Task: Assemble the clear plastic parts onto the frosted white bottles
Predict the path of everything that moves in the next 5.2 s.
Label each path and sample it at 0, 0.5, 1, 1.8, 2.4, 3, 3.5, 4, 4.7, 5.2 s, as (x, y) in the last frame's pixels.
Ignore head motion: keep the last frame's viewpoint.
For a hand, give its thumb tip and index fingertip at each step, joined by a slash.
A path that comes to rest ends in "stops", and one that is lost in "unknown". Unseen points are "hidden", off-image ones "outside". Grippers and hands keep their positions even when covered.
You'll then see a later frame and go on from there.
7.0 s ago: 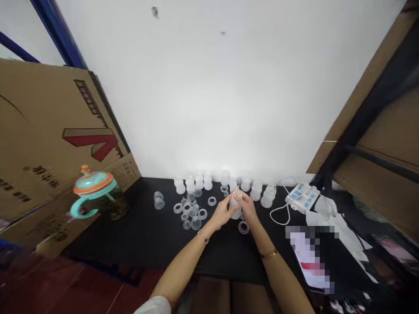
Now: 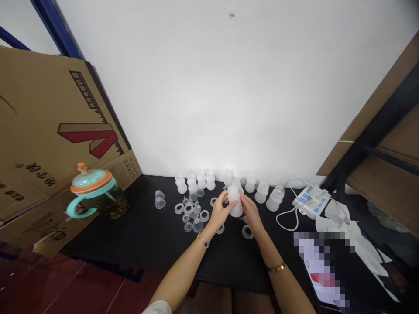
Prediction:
clear plastic dome cap: (192, 196) (192, 196) hidden hidden (194, 184) (202, 187) (203, 188) (215, 190) (221, 193) (223, 195)
left hand: (237, 201)/(234, 191) (232, 196)/(228, 187) (204, 188)/(203, 182) (194, 195)/(194, 188) (201, 183)/(196, 178) (203, 182)/(204, 182) (205, 182)/(205, 185) (210, 184)/(211, 188) (218, 188)/(215, 190) (221, 190)/(218, 191)
right hand: (241, 195)/(235, 192) (231, 204)/(229, 196) (234, 200)/(235, 196) (233, 201)/(234, 196) (234, 201)/(234, 197) (233, 202)/(234, 196) (240, 197)/(239, 196) (249, 193)/(243, 197) stops

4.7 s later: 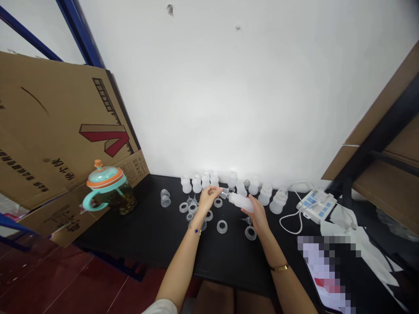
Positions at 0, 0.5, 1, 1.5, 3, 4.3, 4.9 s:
left hand: (222, 188)/(219, 190) (225, 190)/(221, 191) (227, 191)/(223, 191) (227, 192)/(224, 192) (229, 193)/(225, 193) (230, 193)/(226, 192) (233, 196)/(228, 189)

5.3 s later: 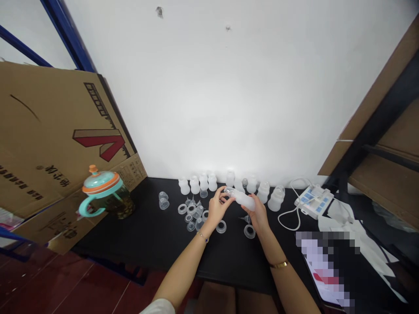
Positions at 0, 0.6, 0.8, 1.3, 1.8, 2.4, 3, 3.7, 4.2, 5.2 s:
frosted white bottle with nipple top: (243, 199) (244, 199) (244, 199) (244, 199) (243, 197) (234, 201) (236, 209) stops
clear plastic dome cap: (228, 192) (228, 192) (229, 192) (229, 192) (228, 191) (224, 189) (233, 194) (236, 199) stops
left hand: (233, 197)/(226, 187) (233, 197)/(226, 187) (233, 197)/(226, 187) (233, 196)/(226, 188) (233, 196)/(226, 187) (232, 196)/(220, 181) (241, 209)/(230, 184) (239, 213)/(236, 187) (240, 213)/(237, 190) (241, 211)/(237, 192)
right hand: (252, 193)/(250, 196) (252, 193)/(249, 195) (253, 193)/(250, 195) (253, 192)/(251, 194) (253, 193)/(252, 192) (235, 200)/(236, 193) (229, 209)/(236, 188) stops

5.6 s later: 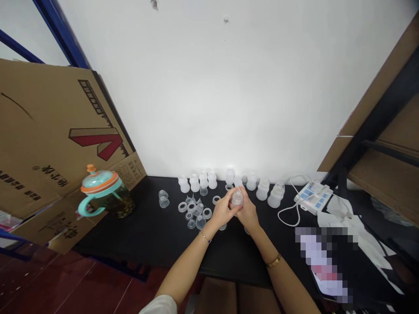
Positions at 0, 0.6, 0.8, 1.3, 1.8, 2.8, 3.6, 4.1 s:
frosted white bottle with nipple top: (237, 206) (237, 205) (237, 205) (237, 205) (238, 203) (271, 190) (263, 193) (260, 196)
clear plastic dome cap: (238, 198) (236, 198) (237, 199) (237, 199) (239, 197) (279, 187) (267, 185) (261, 188)
left hand: (240, 207)/(238, 188) (238, 207)/(238, 189) (238, 208)/(238, 190) (238, 207)/(238, 192) (239, 205)/(238, 188) (244, 213)/(245, 204) (244, 214)/(245, 207) (244, 214)/(245, 208)
right hand: (232, 202)/(239, 186) (232, 202)/(236, 187) (232, 203)/(237, 188) (234, 203)/(237, 190) (236, 202)/(238, 187) (259, 187)/(283, 182) (257, 189)/(270, 180) (256, 192)/(261, 182)

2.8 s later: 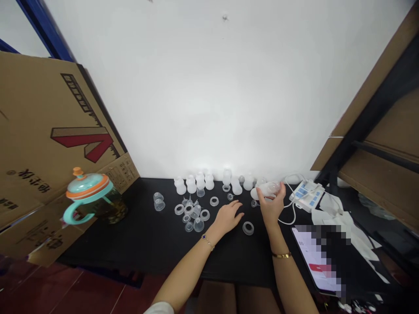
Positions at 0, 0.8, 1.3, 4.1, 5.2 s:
frosted white bottle with nipple top: (268, 190) (260, 193) (257, 195) (259, 198) (259, 198)
clear plastic dome cap: (276, 187) (265, 185) (258, 188) (262, 188) (262, 188)
left hand: (242, 214)/(243, 205) (242, 214)/(243, 207) (243, 214)/(243, 208) (235, 205)/(236, 200) (216, 204)/(219, 195)
right hand: (257, 188)/(280, 182) (255, 189)/(267, 180) (254, 192)/(258, 183) (257, 256)/(251, 247) (234, 201)/(233, 195)

